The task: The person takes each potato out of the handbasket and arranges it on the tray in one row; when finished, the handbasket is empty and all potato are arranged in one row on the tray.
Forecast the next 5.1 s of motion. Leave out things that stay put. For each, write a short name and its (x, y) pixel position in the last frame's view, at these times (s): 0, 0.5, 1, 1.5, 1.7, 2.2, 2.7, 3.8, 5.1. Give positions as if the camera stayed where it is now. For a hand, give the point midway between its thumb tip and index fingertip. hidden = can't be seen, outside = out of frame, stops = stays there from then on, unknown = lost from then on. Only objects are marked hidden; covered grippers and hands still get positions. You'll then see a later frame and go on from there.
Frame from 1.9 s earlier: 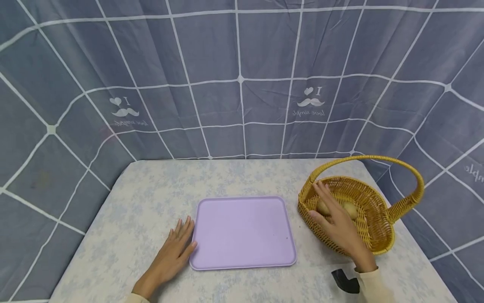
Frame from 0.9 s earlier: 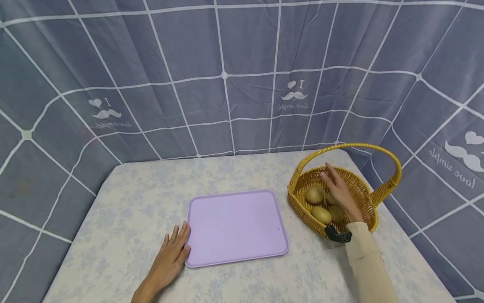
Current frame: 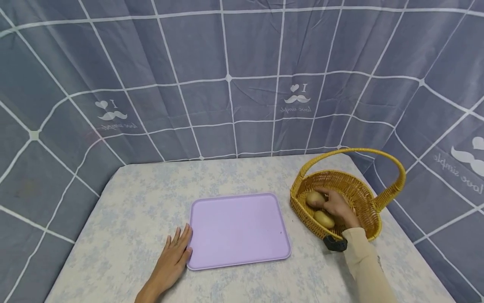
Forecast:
large brownish potato: (315, 199) (324, 187) (292, 189) (223, 212) (212, 216) (203, 228) stops
right hand: (312, 195) (323, 186) (292, 188) (219, 211) (207, 215) (195, 228) (194, 229) (301, 187) (337, 200)

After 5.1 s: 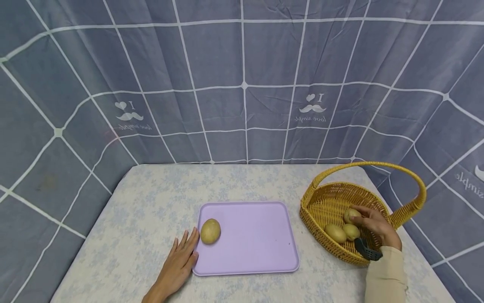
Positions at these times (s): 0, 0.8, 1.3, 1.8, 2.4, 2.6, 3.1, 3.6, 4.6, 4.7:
round yellow potato: (352, 216) (337, 191) (260, 209) (237, 224) (233, 230) stops
right hand: (349, 213) (337, 189) (255, 208) (230, 223) (226, 229) (225, 228) (224, 230) (223, 229) (266, 202) (275, 200)

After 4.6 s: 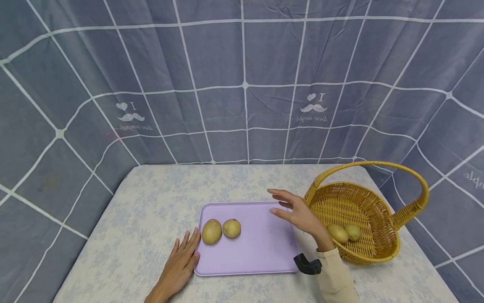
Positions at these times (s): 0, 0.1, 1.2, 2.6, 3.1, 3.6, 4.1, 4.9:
small yellow potato: (352, 232) (352, 232) (352, 232) (352, 233) (353, 225) (353, 206) (285, 201) (253, 223)
right hand: (267, 202) (276, 200) (366, 210) (347, 230) (351, 220) (353, 207) (285, 203) (249, 222)

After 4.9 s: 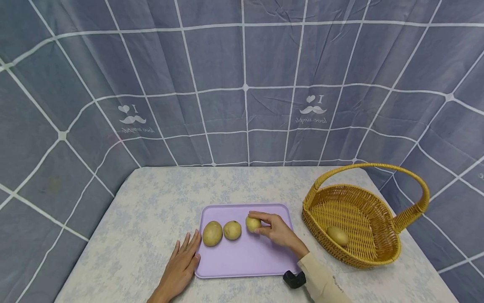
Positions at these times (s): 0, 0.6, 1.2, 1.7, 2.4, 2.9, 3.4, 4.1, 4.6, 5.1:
oblong yellow potato: (338, 236) (338, 236) (338, 236) (338, 236) (338, 236) (338, 236) (337, 235) (338, 233) (342, 219) (313, 202)
right hand: (249, 224) (249, 232) (248, 231) (261, 224) (343, 208) (339, 223) (334, 232) (334, 230) (341, 216) (314, 202)

